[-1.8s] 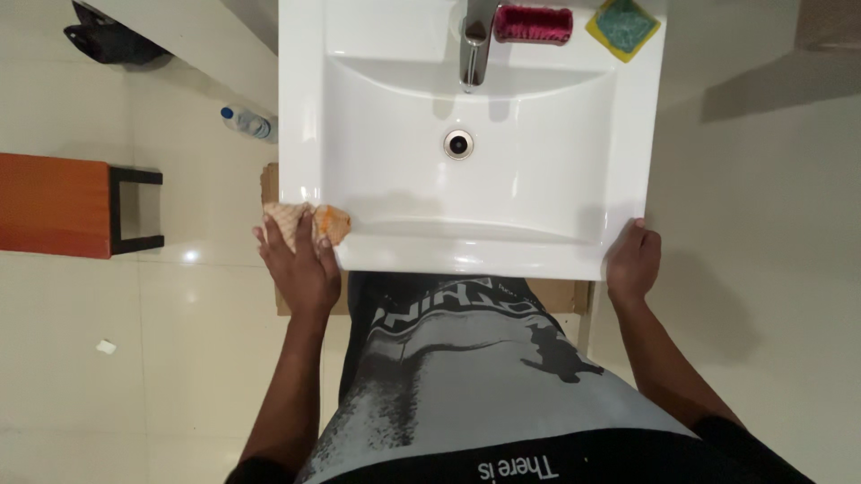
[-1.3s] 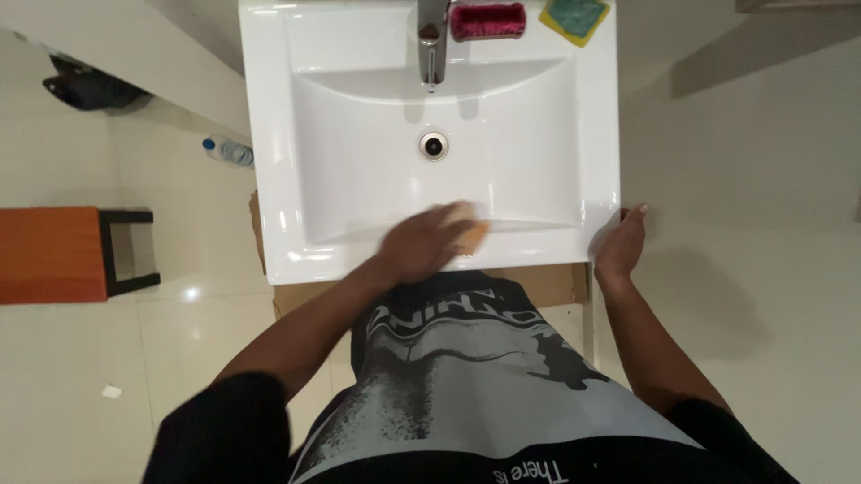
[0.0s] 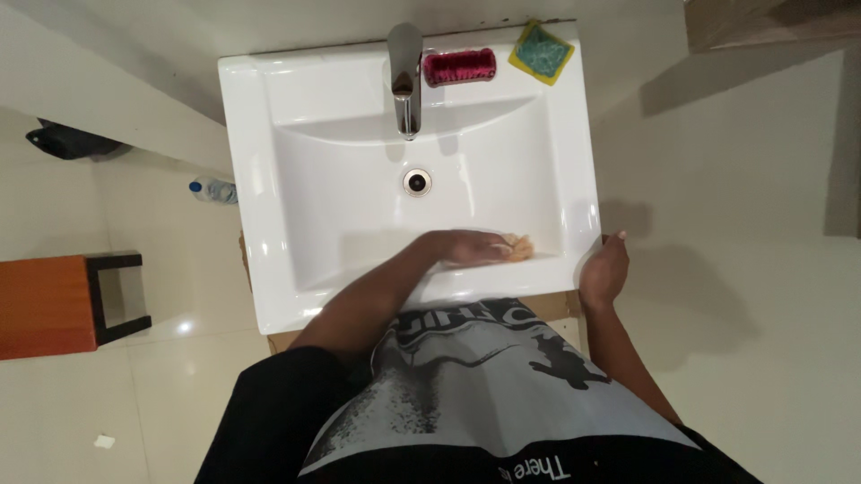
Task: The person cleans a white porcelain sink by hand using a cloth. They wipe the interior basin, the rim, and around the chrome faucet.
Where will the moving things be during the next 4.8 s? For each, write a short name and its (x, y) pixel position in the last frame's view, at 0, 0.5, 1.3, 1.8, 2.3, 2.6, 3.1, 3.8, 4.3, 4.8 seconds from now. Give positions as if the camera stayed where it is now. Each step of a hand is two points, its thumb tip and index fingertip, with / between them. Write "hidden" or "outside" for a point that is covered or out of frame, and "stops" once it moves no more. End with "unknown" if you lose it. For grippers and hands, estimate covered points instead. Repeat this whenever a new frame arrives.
orange cleaning cloth: (511, 249) (414, 254) (455, 248) (403, 222) (379, 239) (400, 234) (417, 225) (393, 182) (463, 185) (389, 249)
left hand: (509, 253)/(508, 248) (412, 259)/(411, 256) (445, 262)/(446, 239) (401, 241)/(395, 219) (352, 273)/(355, 262) (380, 270)/(379, 270) (404, 200)/(398, 184) (389, 221)/(379, 178) (461, 209)/(469, 184) (399, 253)/(398, 241)
right hand: (621, 235)/(594, 243) (612, 230)/(591, 249) (500, 226)/(509, 210) (420, 236)/(426, 216) (435, 246)/(439, 236) (441, 240)/(448, 239) (448, 227)/(446, 226) (477, 247)/(479, 248) (479, 225)/(485, 230) (470, 228)/(478, 236)

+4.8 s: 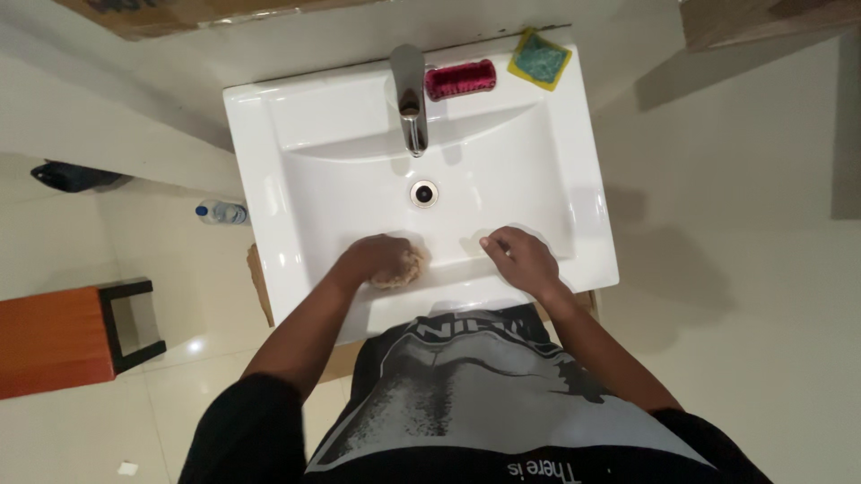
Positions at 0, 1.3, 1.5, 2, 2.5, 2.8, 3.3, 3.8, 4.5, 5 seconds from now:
orange cleaning cloth: (404, 266) (407, 209) (432, 205) (507, 167) (562, 130) (576, 184) (587, 207) (585, 255) (424, 293) (376, 255)
left hand: (414, 269)/(411, 257) (390, 225)/(372, 185) (441, 233)/(432, 192) (497, 176)/(521, 152) (556, 145)/(557, 100) (550, 193)/(582, 179) (559, 212)/(603, 200) (588, 265)/(603, 263) (414, 297)/(416, 311) (372, 282)/(367, 265)
right hand: (483, 241)/(491, 248) (464, 253)/(458, 239) (467, 257)/(465, 243) (468, 259)/(467, 248) (472, 261)/(475, 251) (469, 261)/(471, 252) (456, 260)/(457, 250) (455, 274)/(448, 251) (434, 283)/(428, 284) (418, 259)/(412, 245)

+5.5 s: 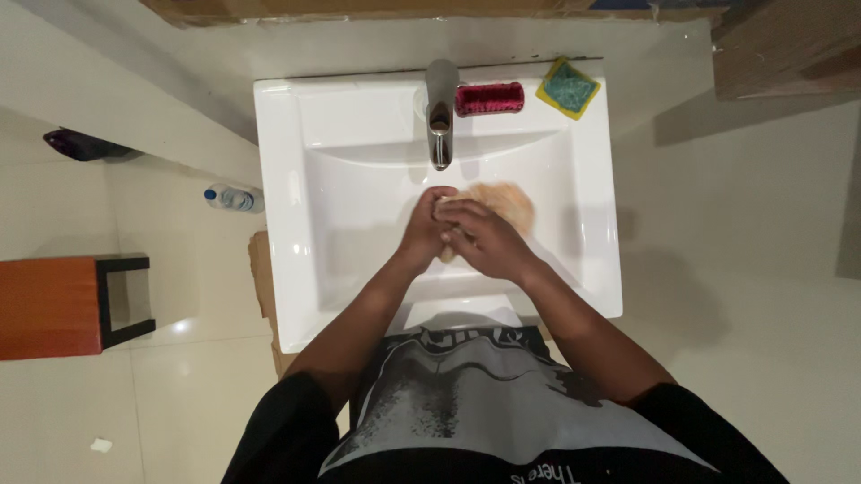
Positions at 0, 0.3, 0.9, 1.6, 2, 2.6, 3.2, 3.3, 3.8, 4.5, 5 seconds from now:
orange cleaning cloth: (491, 211) (372, 187) (369, 185) (381, 190) (384, 192) (544, 252) (357, 281) (378, 273) (528, 279) (453, 192) (358, 259)
left hand: (457, 222)/(453, 196) (372, 206)/(353, 185) (361, 205)/(341, 182) (369, 214)/(352, 187) (373, 218)/(358, 191) (504, 263)/(507, 263) (351, 302)/(351, 297) (377, 304)/(378, 300) (523, 274)/(526, 246) (449, 198)/(465, 175) (369, 275)/(360, 251)
right hand: (446, 241)/(437, 217) (455, 247)/(447, 224) (860, 57)/(827, 69) (842, 33)/(813, 50) outside/(841, 47) (438, 258)/(441, 264) (423, 279)/(430, 281) (429, 281)/(435, 283) (513, 245)/(517, 234) (498, 220)/(507, 183) (440, 238)/(443, 214)

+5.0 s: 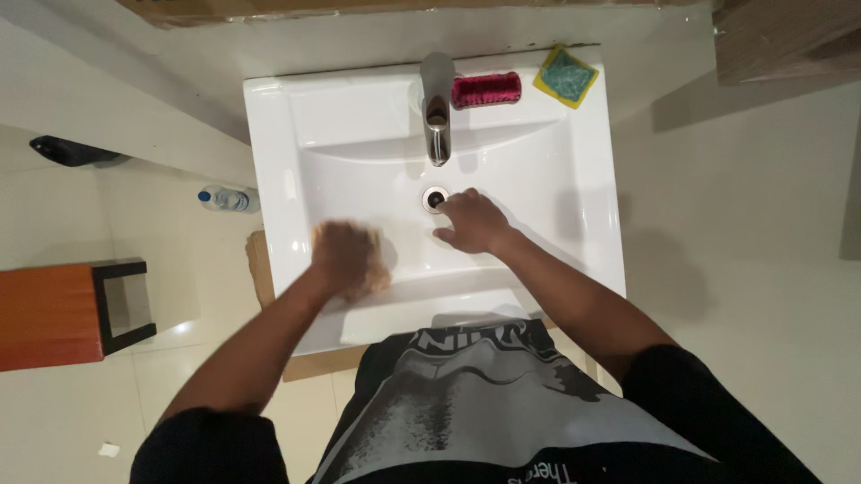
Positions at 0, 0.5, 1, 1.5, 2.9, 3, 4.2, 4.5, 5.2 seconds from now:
orange cleaning cloth: (357, 261) (476, 279) (509, 227) (541, 178) (375, 112) (366, 117) (485, 290) (520, 281) (305, 156)
left hand: (369, 278)/(359, 253) (471, 291)/(487, 279) (545, 266)/(554, 247) (544, 184)/(566, 145) (408, 121)/(374, 78) (387, 122)/(360, 80) (484, 302)/(478, 283) (526, 281)/(525, 275) (316, 190)/(297, 157)
right hand: (439, 236)/(441, 212) (490, 235)/(491, 231) (537, 231)/(534, 220) (522, 250)/(530, 234) (511, 245)/(521, 245) (512, 246)/(521, 245) (507, 247)/(513, 249) (528, 231)/(528, 235) (446, 261)/(448, 253)

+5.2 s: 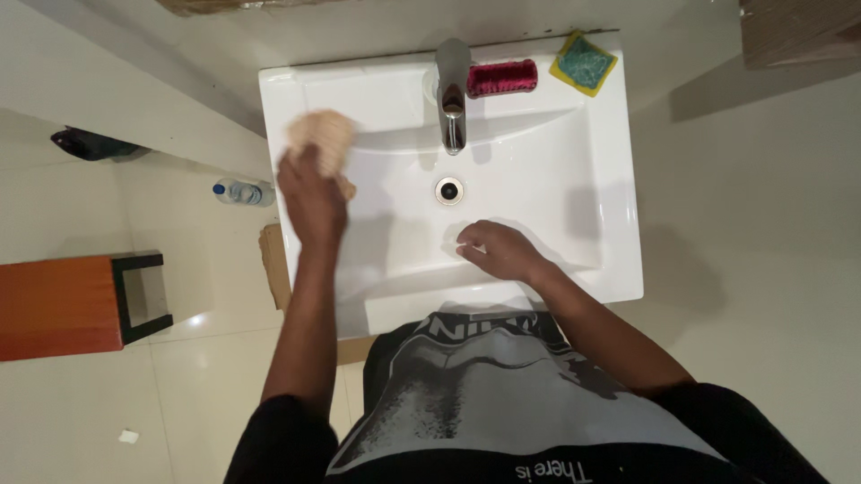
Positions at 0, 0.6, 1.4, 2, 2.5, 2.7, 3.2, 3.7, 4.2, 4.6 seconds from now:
orange cleaning cloth: (321, 145) (409, 91) (422, 82) (328, 105) (297, 208) (298, 262) (294, 236) (281, 119) (290, 201) (318, 168)
left hand: (332, 179)/(314, 146) (425, 118)/(399, 83) (419, 87)/(418, 75) (334, 110)/(305, 91) (302, 219)/(288, 201) (302, 266)/(289, 280) (298, 224)/(284, 246) (283, 108)/(266, 130) (298, 196)/(286, 196) (334, 183)/(294, 162)
right hand: (462, 251)/(463, 243) (461, 262)/(465, 254) (463, 262)/(468, 255) stops

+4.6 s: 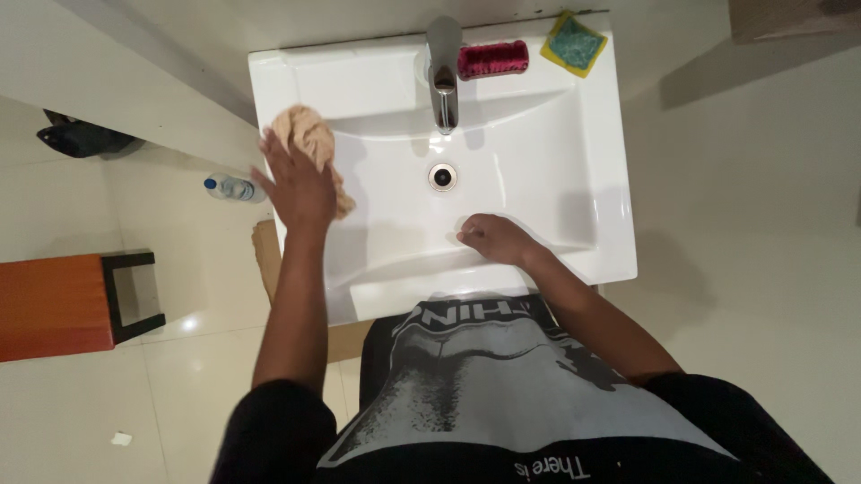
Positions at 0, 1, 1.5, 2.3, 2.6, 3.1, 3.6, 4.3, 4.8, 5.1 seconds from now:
orange cleaning cloth: (309, 151) (366, 255) (403, 252) (479, 259) (370, 271) (492, 238) (502, 214) (469, 176) (406, 209) (331, 248)
left hand: (325, 165)/(285, 144) (358, 270)/(351, 259) (389, 263)/(385, 264) (464, 263)/(477, 256) (360, 288)/(353, 280) (503, 250)/(494, 248) (491, 228)/(499, 207) (474, 201)/(466, 167) (405, 227)/(406, 214) (381, 261)/(359, 266)
right hand: (460, 237)/(466, 234) (463, 234)/(471, 234) (464, 223)/(470, 225) (493, 214)/(489, 214) (478, 214)/(479, 216) (525, 213)/(513, 208) (520, 209)/(515, 206) (512, 203)/(509, 204) (512, 204)/(508, 208) (508, 205)/(505, 212)

